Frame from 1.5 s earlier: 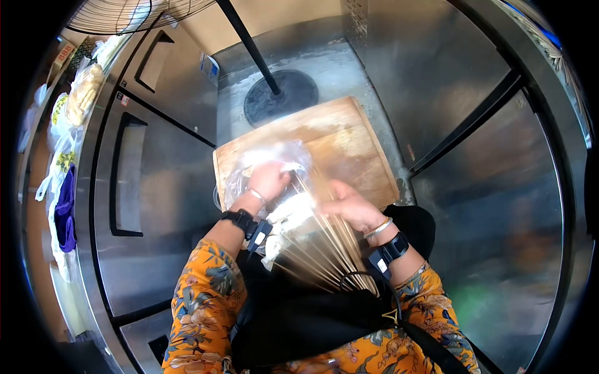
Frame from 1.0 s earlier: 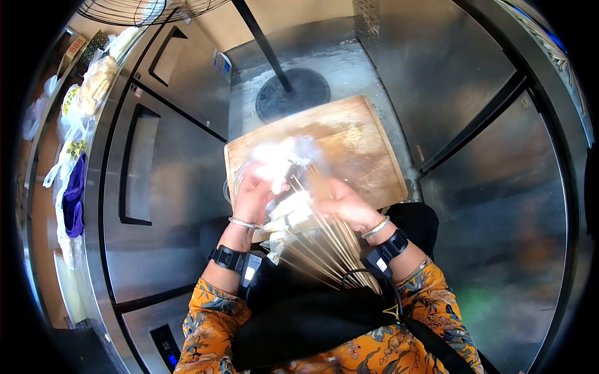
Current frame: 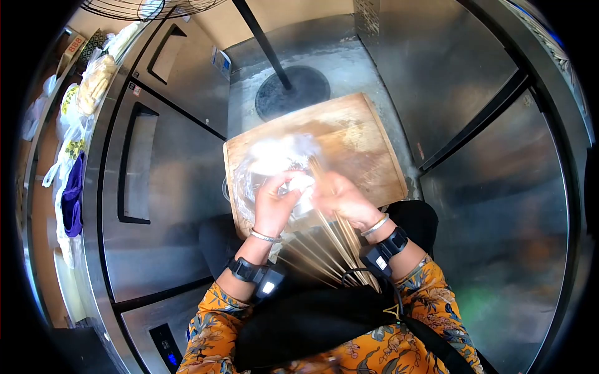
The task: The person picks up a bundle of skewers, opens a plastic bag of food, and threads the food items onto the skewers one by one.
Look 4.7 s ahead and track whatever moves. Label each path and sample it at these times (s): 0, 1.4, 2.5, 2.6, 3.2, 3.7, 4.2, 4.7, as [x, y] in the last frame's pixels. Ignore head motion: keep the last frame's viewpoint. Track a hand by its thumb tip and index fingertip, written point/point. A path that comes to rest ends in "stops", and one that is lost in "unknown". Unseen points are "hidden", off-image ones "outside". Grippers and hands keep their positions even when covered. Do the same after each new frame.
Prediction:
bundle of bare bamboo skewers: [341, 219] [334, 224] [349, 208] [348, 206] [345, 202] [339, 210] stops
bunch of skewers with white food pieces: [316, 251] [311, 254] [314, 233] [313, 231] [318, 229] [311, 238] stops
clear plastic food bag: [276, 166] [276, 166] [287, 151] [289, 148] [298, 142] [297, 149] stops
white food slice: [299, 183] [295, 202] [310, 184] [310, 184] hidden hidden hidden hidden
white food slice: hidden hidden hidden hidden hidden [276, 149] [286, 159] [291, 163]
left hand: [300, 189]/[302, 175] [297, 209]/[294, 195] [288, 144]/[287, 132] [292, 146]/[293, 130] [303, 145]/[305, 128] [264, 138]/[283, 138] [288, 167]/[289, 153] [297, 173]/[296, 156]
right hand: [313, 200]/[314, 186] [306, 211]/[304, 199] [328, 186]/[328, 177] [327, 186]/[327, 177] [325, 187]/[322, 179] [315, 192]/[315, 183] stops

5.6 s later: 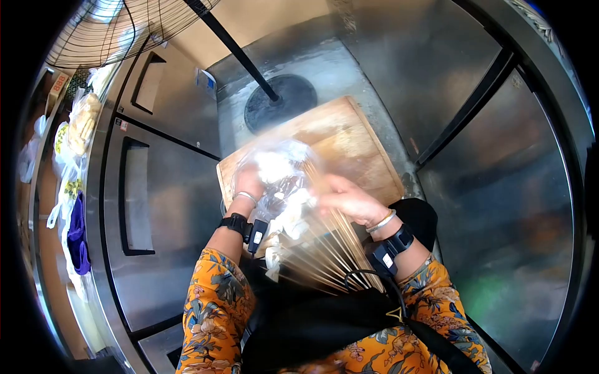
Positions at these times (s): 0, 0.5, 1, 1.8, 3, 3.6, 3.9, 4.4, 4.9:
white food slice: hidden [264, 174] [273, 174] [293, 202] [293, 199] [294, 198] [295, 200] hidden hidden
white food slice: hidden hidden hidden hidden [266, 176] [274, 176] [274, 177] [284, 198] [298, 188]
left hand: [259, 176]/[260, 169] [266, 180]/[262, 175] [277, 183]/[274, 167] [288, 206]/[291, 194] [267, 184]/[264, 167] [279, 184]/[272, 168] [280, 187]/[272, 171] [288, 205]/[288, 192] [277, 172]/[275, 159]
right hand: [316, 200]/[309, 189] [310, 206]/[306, 193] [307, 212]/[304, 195] [305, 213]/[302, 195] [307, 209]/[304, 195] [306, 208]/[304, 192] [304, 207]/[301, 194] [305, 212]/[302, 199] [308, 199]/[308, 189]

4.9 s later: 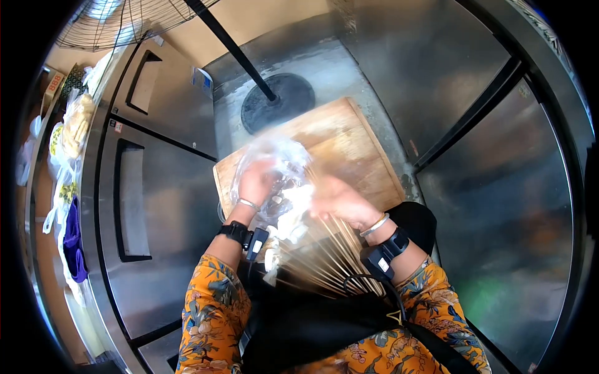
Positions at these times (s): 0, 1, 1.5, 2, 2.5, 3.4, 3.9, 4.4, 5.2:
bundle of bare bamboo skewers: [340, 227] [337, 232] [339, 228] [340, 228] [343, 224] [351, 258] [339, 265] [335, 267] [294, 283]
bunch of skewers with white food pieces: [311, 254] [312, 263] [314, 258] [314, 256] [314, 258] [312, 265] [313, 273] [314, 278] [245, 301]
clear plastic food bag: [273, 173] [276, 185] stops
white food slice: [299, 194] [289, 205] [292, 202] [294, 201] hidden hidden hidden hidden hidden
white food slice: hidden [259, 190] [277, 180] [280, 187] [297, 196] [300, 204] [301, 217] [303, 221] hidden
left hand: [276, 175]/[273, 162] [248, 194]/[258, 183] [266, 185]/[270, 176] [277, 193]/[279, 181] [286, 225]/[286, 204] [301, 286]/[312, 270] [313, 288]/[326, 283] [318, 289]/[330, 286] [254, 345]/[264, 304]
right hand: [309, 206]/[308, 194] [309, 213]/[305, 200] [307, 212]/[303, 196] [308, 212]/[301, 193] [310, 201]/[307, 182] [336, 251]/[331, 246] [337, 271]/[330, 268] [334, 279]/[327, 274] [288, 304]/[281, 281]

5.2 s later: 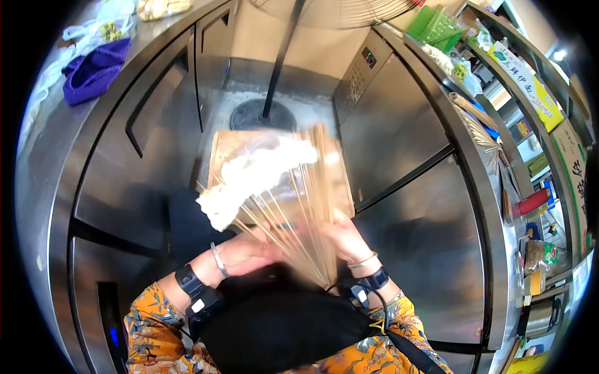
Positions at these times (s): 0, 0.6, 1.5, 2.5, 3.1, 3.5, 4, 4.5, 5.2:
bundle of bare bamboo skewers: [324, 204] [294, 175] [308, 170] [286, 178] [277, 179] [277, 181] [291, 175] [412, 162] [326, 162]
bunch of skewers with white food pieces: [273, 213] [267, 168] [259, 175] [226, 193] [217, 203] [221, 196] [240, 182] [243, 168] [208, 153]
left hand: [280, 250]/[294, 217] [292, 216]/[276, 178] [283, 207]/[283, 194] [249, 211]/[246, 207] [240, 216]/[236, 212] [242, 215]/[244, 209] [267, 205]/[264, 208] [270, 196]/[263, 196] [218, 163]/[214, 169]
right hand: [313, 221]/[305, 207] [286, 185]/[287, 175] [290, 189]/[292, 184] [274, 187]/[280, 187] [261, 189]/[268, 187] [259, 189]/[266, 188] [276, 189]/[276, 192] [426, 135]/[416, 139] [324, 180]/[327, 185]

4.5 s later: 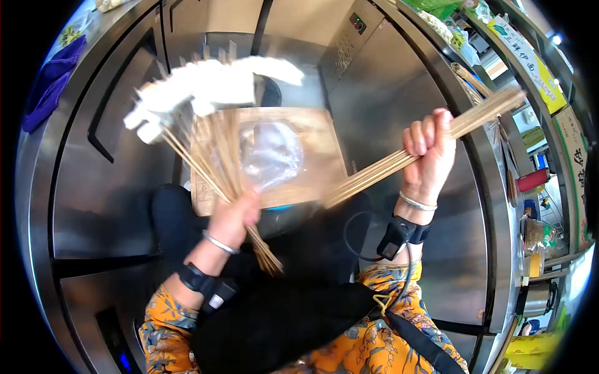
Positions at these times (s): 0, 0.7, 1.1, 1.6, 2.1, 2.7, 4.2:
bundle of bare bamboo skewers: [426, 148] [323, 144] [295, 143] [297, 149] stops
bunch of skewers with white food pieces: [223, 159] [184, 143] [180, 145] [180, 142] [178, 142] [182, 143] [182, 147]
clear plastic food bag: [265, 155] [265, 155] [265, 155] [230, 150] [265, 153] [253, 152] [261, 147]
left hand: [257, 188]/[249, 189] [197, 153]/[193, 160] [193, 151]/[195, 152] [194, 153]/[190, 160] [193, 150]/[188, 161] [196, 152]/[196, 153] [195, 152]/[196, 153]
right hand: [441, 115]/[429, 118] [316, 156]/[320, 162] [301, 153]/[305, 148] [221, 146]/[214, 141] [251, 140]/[250, 136] [251, 161]/[249, 150] [165, 323]/[159, 351]

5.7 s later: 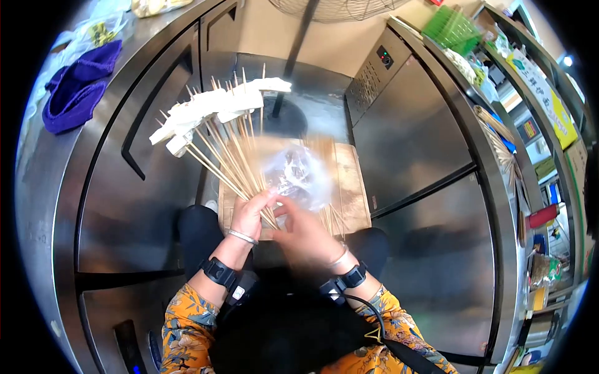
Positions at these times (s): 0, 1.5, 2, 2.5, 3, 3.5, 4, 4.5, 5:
bunch of skewers with white food pieces: [234, 161] [218, 182] stops
clear plastic food bag: [296, 178] [288, 153] [277, 184] [280, 159] [287, 156] [284, 176] [270, 176] [273, 171] [263, 177]
left hand: [272, 189]/[269, 190] [233, 202]/[235, 200] [233, 202]/[235, 200] [233, 202]/[236, 200] [233, 202]/[235, 200] [235, 202]/[238, 195] [236, 201]/[243, 189] [239, 202]/[243, 184] [243, 204]/[246, 187]
right hand: [273, 231]/[276, 200] [287, 198]/[285, 183] [297, 204]/[297, 200] [303, 181]/[307, 174] [301, 162]/[304, 157] [303, 157]/[305, 159] [289, 159]/[290, 155] [278, 197]/[274, 182] [278, 196]/[266, 193]

